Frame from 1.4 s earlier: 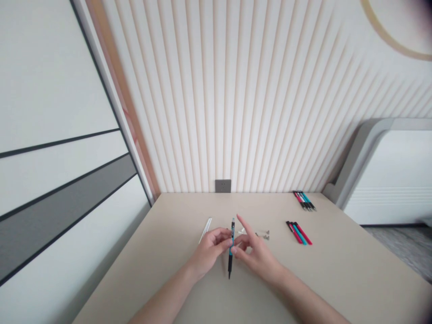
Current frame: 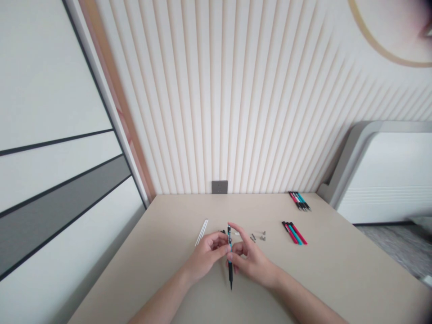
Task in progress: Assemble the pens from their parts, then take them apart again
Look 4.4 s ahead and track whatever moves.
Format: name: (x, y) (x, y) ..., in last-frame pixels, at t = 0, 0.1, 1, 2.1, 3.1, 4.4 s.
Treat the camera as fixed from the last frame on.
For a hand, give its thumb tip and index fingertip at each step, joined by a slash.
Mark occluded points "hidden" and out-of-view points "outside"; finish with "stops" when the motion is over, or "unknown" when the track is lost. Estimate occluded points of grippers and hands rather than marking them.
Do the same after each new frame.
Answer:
teal and black pen: (230, 257) (232, 260) (230, 258) (271, 195) (294, 200) (293, 200)
left hand: (232, 248)/(232, 245) (233, 250)/(232, 247) (232, 249)/(231, 248) (223, 242)/(228, 244) (225, 248)/(231, 250) (207, 228)/(210, 227)
right hand: (230, 256)/(229, 227) (229, 256)/(228, 229) (229, 254)/(229, 227) (275, 205)/(274, 206) (299, 210)/(300, 214) (291, 209)/(289, 212)

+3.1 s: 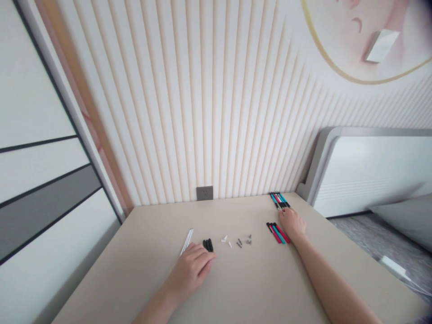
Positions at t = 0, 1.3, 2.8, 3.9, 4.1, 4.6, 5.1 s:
black pen grip section: (205, 245) (205, 245) (207, 275) (212, 251) (208, 249) (203, 238) (202, 237)
left hand: (210, 259)/(217, 260) (191, 240)/(194, 238) (180, 243)/(185, 242) (209, 253)/(212, 247) (211, 252)/(212, 251) (203, 242)/(202, 239) (203, 241)/(203, 234)
right hand: (281, 211)/(282, 214) (274, 211)/(272, 213) (205, 294)/(202, 274) (215, 256)/(209, 234) (215, 255)/(210, 235) (237, 243)/(239, 246) (238, 242)/(238, 242)

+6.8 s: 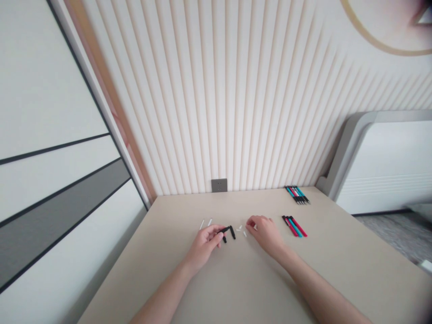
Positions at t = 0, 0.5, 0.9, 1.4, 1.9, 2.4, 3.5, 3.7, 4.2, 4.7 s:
black pen grip section: (224, 229) (225, 232) (227, 234) (229, 232) (235, 229) (235, 229) (230, 243) (230, 243) (230, 238) (230, 237)
white ink refill: (201, 225) (201, 225) (201, 225) (201, 225) (201, 228) (202, 225) (215, 232) (217, 230) (230, 224) (231, 225)
small metal spring: (247, 224) (233, 229) (232, 232) hidden hidden hidden hidden hidden hidden hidden
left hand: (224, 234)/(227, 230) (225, 235)/(229, 232) (225, 237)/(229, 233) (223, 235)/(228, 233) (199, 233)/(198, 230) (197, 228)/(199, 232) (217, 232)/(216, 222) (217, 228)/(214, 219) (224, 235)/(225, 225) (231, 242)/(232, 239)
right hand: (250, 225)/(248, 228) (236, 229)/(235, 229) (233, 233)/(232, 232) (233, 232)/(232, 230) (236, 232)/(231, 227) (236, 232)/(231, 229) (230, 247)/(222, 240) (229, 247)/(221, 240) (231, 237)/(228, 232) (231, 237)/(229, 233)

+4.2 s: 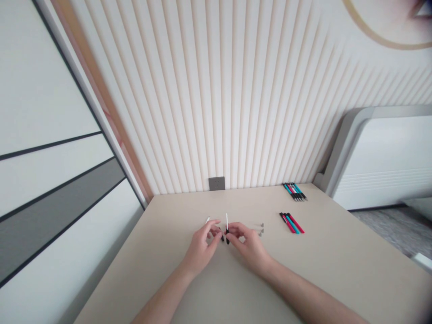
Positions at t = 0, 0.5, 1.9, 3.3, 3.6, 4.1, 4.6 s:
black pen grip section: (227, 236) (228, 235) (220, 230) (219, 230) (222, 235) (226, 254) (225, 253)
white ink refill: (227, 223) (229, 224) (222, 218) (225, 219) (230, 223) (239, 244) (237, 246)
red pen barrel: (287, 223) (287, 223) (287, 223) hidden hidden (258, 208) (233, 217)
left hand: (221, 234)/(222, 223) (228, 240)/(230, 237) (223, 234)/(225, 233) (218, 235)/(220, 234) (222, 241)/(226, 236) (227, 258)/(231, 255) (228, 249)/(229, 242)
right hand: (229, 235)/(225, 230) (229, 235)/(227, 231) (238, 222)/(233, 218) (283, 209)/(281, 212) (282, 214)/(281, 217) (262, 199)/(261, 198) (244, 216)/(243, 213)

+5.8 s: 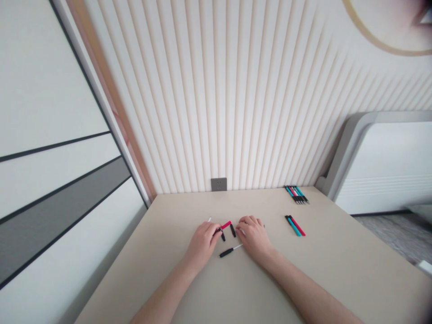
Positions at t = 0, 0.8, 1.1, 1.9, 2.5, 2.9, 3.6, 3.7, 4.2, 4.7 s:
black pen grip section: (226, 253) (226, 253) (226, 253) (225, 253) (225, 244) (249, 205) (244, 212) (247, 211) (243, 218) (240, 226)
white ink refill: (238, 247) (238, 247) (238, 247) (235, 247) (244, 230) (249, 218) (240, 226) (241, 223) (235, 221) hidden
red pen barrel: (223, 227) (224, 228) (224, 232) (207, 215) (213, 220) (229, 236) (231, 239) (229, 236) (223, 224) (221, 228)
left hand: (220, 232)/(222, 232) (222, 234)/(225, 232) (223, 235)/(226, 235) (211, 220)/(213, 218) (213, 226)/(216, 222) (228, 244)/(230, 243) (231, 245)/(234, 244) (227, 239)/(232, 238) (219, 228)/(219, 228) (216, 229)/(216, 228)
right hand: (239, 228)/(237, 231) (235, 226)/(234, 226) (234, 229)/(233, 229) (227, 255)/(227, 250) (234, 244)/(228, 247) (249, 212)/(245, 212) (244, 220)/(242, 219) (246, 218)/(244, 217) (240, 221)/(242, 216) (236, 231)/(239, 229)

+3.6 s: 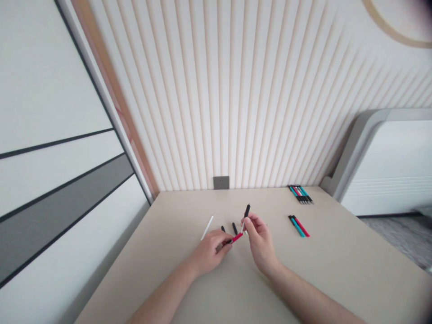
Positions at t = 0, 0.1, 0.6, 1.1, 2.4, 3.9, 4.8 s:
black pen grip section: (247, 212) (250, 210) (246, 217) (243, 226) stops
red pen barrel: (234, 238) (232, 235) (226, 224) (224, 227) (225, 228) (223, 225) (225, 228)
left hand: (233, 244)/(237, 243) (230, 238)/(234, 238) (222, 228)/(221, 227) (218, 229)/(218, 227) (220, 230)/(220, 229) (218, 227)/(218, 226) (217, 231)/(219, 229)
right hand: (247, 220)/(244, 218) (249, 218)/(247, 217) (243, 221)/(245, 215) (239, 231)/(242, 228) (238, 228)/(242, 244) (241, 226)/(239, 227) (242, 226)/(242, 236)

